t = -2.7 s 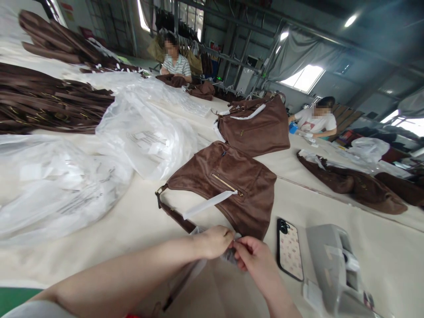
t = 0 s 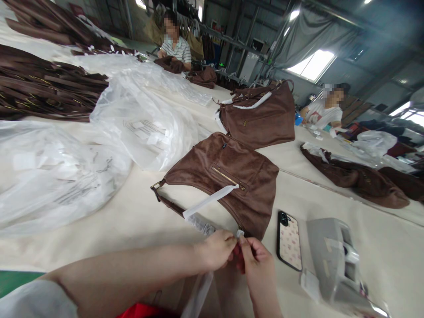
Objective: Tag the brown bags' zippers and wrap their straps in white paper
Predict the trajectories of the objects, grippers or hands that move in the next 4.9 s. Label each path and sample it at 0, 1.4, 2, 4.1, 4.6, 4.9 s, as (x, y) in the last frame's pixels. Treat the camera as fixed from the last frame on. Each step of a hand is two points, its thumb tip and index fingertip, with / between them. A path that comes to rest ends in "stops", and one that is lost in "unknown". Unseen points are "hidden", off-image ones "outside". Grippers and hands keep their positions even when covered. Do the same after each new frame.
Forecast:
brown leather shoulder bag: (227, 181) (235, 180) (247, 186) hidden (225, 186) (220, 192)
small white paper square: (309, 284) (309, 284) (309, 284) (309, 284) (325, 283) (335, 283)
left hand: (240, 240)/(235, 252) (216, 190)/(218, 194) (194, 162)/(181, 172) (302, 246)/(308, 234) (321, 288)/(318, 288) (332, 274)/(334, 275)
right hand: (240, 236)/(237, 253) (258, 213)/(253, 218) (254, 207)/(250, 207) unknown

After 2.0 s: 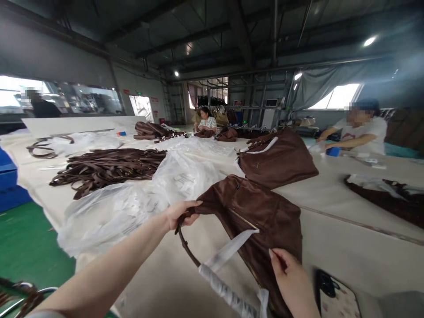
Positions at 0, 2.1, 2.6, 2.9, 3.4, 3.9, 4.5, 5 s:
brown leather shoulder bag: (252, 223) hidden (230, 223) (227, 229) (233, 231) (227, 224) (223, 224) (224, 225)
small white paper square: outside outside outside outside (238, 235) (238, 241) (240, 248) (240, 246)
left hand: (203, 200)/(194, 209) (317, 304)/(326, 289) outside outside (240, 234)/(236, 233) (233, 242)/(235, 241) (235, 250)/(240, 254) (239, 249)/(242, 255)

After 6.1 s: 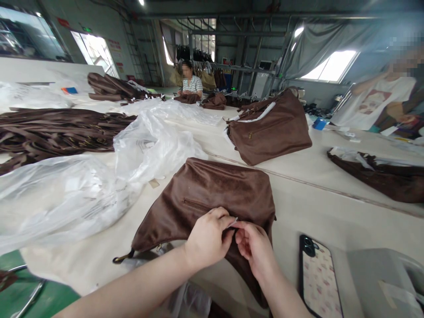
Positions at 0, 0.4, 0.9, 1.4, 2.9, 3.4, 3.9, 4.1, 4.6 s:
brown leather shoulder bag: (215, 200) (213, 200) (213, 199) (212, 199) (208, 200) (206, 200) (214, 205) (212, 201) (215, 200)
left hand: (229, 230)/(237, 226) (230, 223)/(236, 228) (229, 226)/(238, 226) (233, 231)/(241, 232) (229, 226)/(228, 228) (230, 227)/(229, 229) (227, 228)/(229, 233) (224, 228)/(229, 231) (224, 228)/(229, 220)
right hand: (240, 223)/(234, 227) (237, 225)/(231, 228) (235, 222)/(237, 234) (238, 223)/(237, 232) outside outside unknown

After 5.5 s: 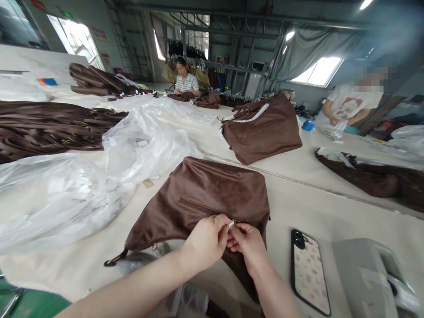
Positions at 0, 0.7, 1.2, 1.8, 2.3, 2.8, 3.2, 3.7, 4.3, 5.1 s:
brown leather shoulder bag: (209, 201) (211, 201) (210, 201) (211, 198) (211, 198) (215, 196) (217, 197) (216, 198) (216, 199) (215, 206)
small white paper square: (231, 224) (232, 221) (231, 223) (232, 224) (223, 223) (234, 221) (235, 220) (237, 219) (238, 219) hidden
left hand: (225, 228)/(232, 231) (227, 227)/(225, 230) (225, 229)/(234, 225) (222, 218)/(228, 216) (222, 209)/(228, 209) (232, 215)/(231, 212) (236, 215)/(234, 215) (234, 220)/(236, 216) (236, 219)/(235, 215) (227, 226)/(238, 191)
right hand: (227, 225)/(227, 232) (237, 225)/(235, 229) (233, 226)/(234, 233) (228, 228)/(231, 236) (225, 230)/(223, 233) (240, 227)/(237, 229) (240, 228)/(237, 229) (241, 220)/(239, 223) (242, 227)/(239, 229) (238, 229)/(236, 231)

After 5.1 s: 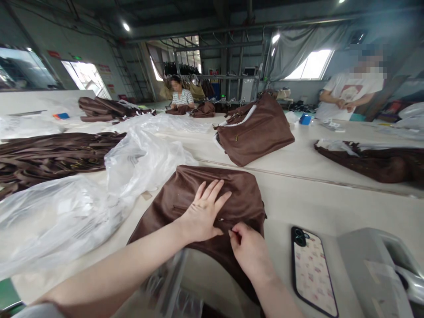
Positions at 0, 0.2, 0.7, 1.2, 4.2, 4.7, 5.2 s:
brown leather shoulder bag: (209, 210) (207, 211) (210, 211) (213, 211) hidden outside (368, 155)
left hand: (222, 230)/(229, 193) (211, 239)/(214, 191) (212, 235)/(213, 190) unknown
right hand: (234, 232)/(233, 234) (229, 229)/(227, 225) (225, 224)/(222, 227) (235, 226)/(231, 230) unknown

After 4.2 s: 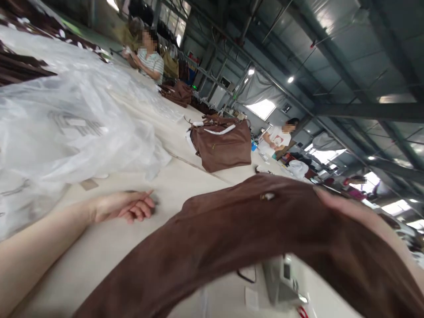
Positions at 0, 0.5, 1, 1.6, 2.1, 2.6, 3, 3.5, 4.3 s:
brown leather shoulder bag: hidden (318, 153) (287, 192) stops
brown leather shoulder bag: (223, 146) (223, 146) (223, 146) (227, 150) (238, 167) (162, 232) (161, 260) (166, 258) (190, 238)
small white paper square: (251, 298) (251, 298) (251, 298) (251, 298) (251, 298) (251, 298) (251, 298) (253, 302) (197, 245)
left hand: (156, 194)/(155, 209) (152, 196)/(153, 208) (153, 200)/(149, 207) (149, 203)/(152, 209) (147, 200)/(151, 207) (145, 188)/(145, 208) (144, 193)/(149, 198) (157, 189)/(148, 190) (197, 252)/(192, 256)

